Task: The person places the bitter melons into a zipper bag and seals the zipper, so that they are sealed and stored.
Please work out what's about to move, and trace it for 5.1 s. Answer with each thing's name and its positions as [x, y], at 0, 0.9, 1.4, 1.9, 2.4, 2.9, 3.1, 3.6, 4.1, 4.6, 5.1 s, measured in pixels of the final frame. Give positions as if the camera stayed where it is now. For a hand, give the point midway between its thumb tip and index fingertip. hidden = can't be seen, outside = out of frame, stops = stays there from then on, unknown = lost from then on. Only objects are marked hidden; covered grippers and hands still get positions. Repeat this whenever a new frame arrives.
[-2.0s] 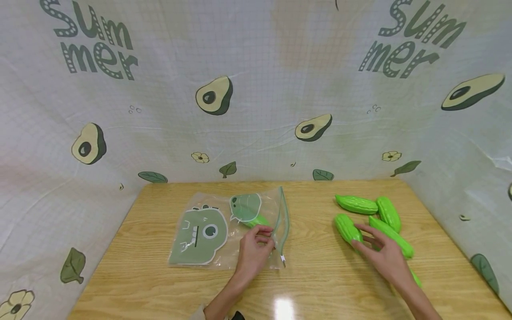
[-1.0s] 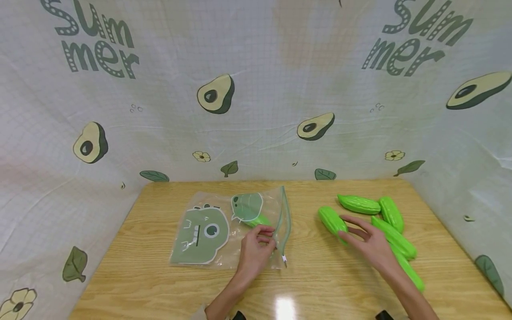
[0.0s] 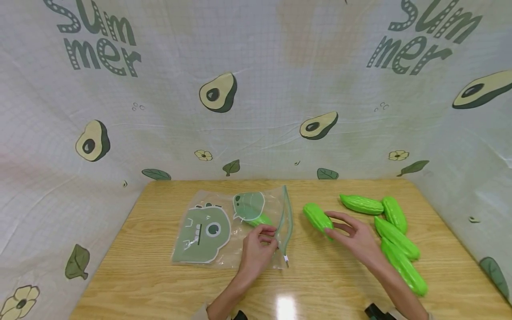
green bitter melon: [318, 219] [303, 218] [297, 219] [292, 220] [287, 221] [283, 220] [283, 220] [280, 219] [278, 217] [275, 216] [273, 215]
right hand: [330, 224] [314, 225] [307, 225] [303, 225] [298, 224] [295, 224] [295, 223] [294, 221] [293, 219] [290, 219] [287, 218]

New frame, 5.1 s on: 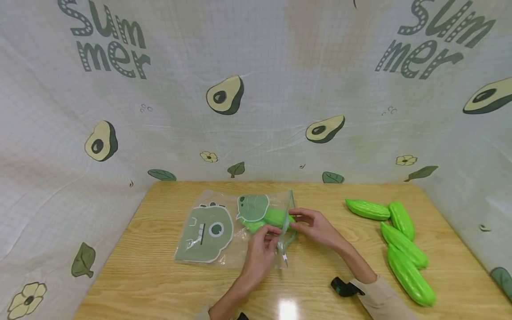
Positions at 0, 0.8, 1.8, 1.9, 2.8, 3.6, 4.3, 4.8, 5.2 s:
green bitter melon: [278, 218] [272, 218] [266, 219] [265, 219] [261, 221] [258, 222] [255, 224] stops
right hand: [292, 221] [288, 223] [283, 223] [282, 223] [279, 226] [275, 226] [273, 228] [278, 226] [286, 224]

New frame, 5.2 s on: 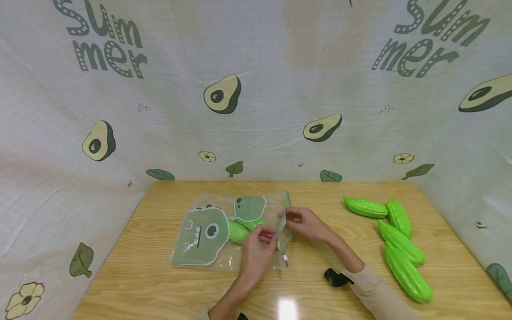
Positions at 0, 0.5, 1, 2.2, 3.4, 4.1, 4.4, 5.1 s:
right hand: [284, 222] [294, 218] [308, 214] [337, 201] [344, 199] [346, 205] [347, 205] [346, 199]

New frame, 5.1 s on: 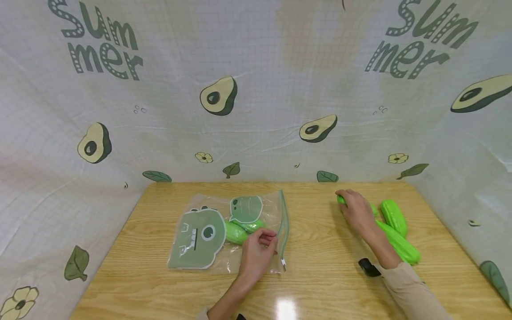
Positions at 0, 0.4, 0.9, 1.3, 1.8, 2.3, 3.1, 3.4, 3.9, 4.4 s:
green bitter melon: [358, 205] [352, 202] [343, 201] [336, 201] [328, 201] [318, 201] [304, 203] [300, 204] [296, 205] [290, 207]
right hand: [342, 199] [342, 195] [340, 191] [339, 189] [339, 188] [333, 188] [322, 190] [317, 192] [313, 194] [308, 196]

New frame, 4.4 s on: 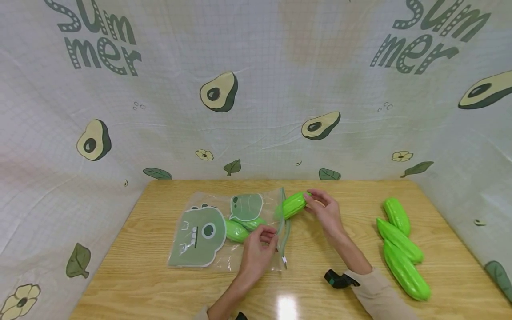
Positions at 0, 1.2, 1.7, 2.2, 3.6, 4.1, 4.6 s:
green bitter melon: [291, 205] [279, 211] [276, 212] [273, 214] [264, 215] [261, 215] [259, 215]
right hand: [310, 195] [298, 204] [295, 207] [292, 209] [282, 213] [279, 214] [276, 217]

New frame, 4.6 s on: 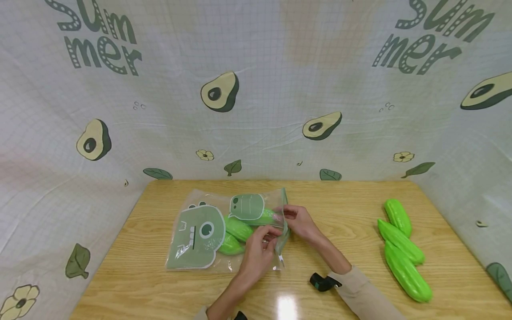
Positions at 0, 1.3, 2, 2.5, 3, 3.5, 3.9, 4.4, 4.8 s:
right hand: [277, 217] [275, 221] [283, 222] [288, 222] [295, 224] [306, 227] [317, 229] [331, 231] [344, 233]

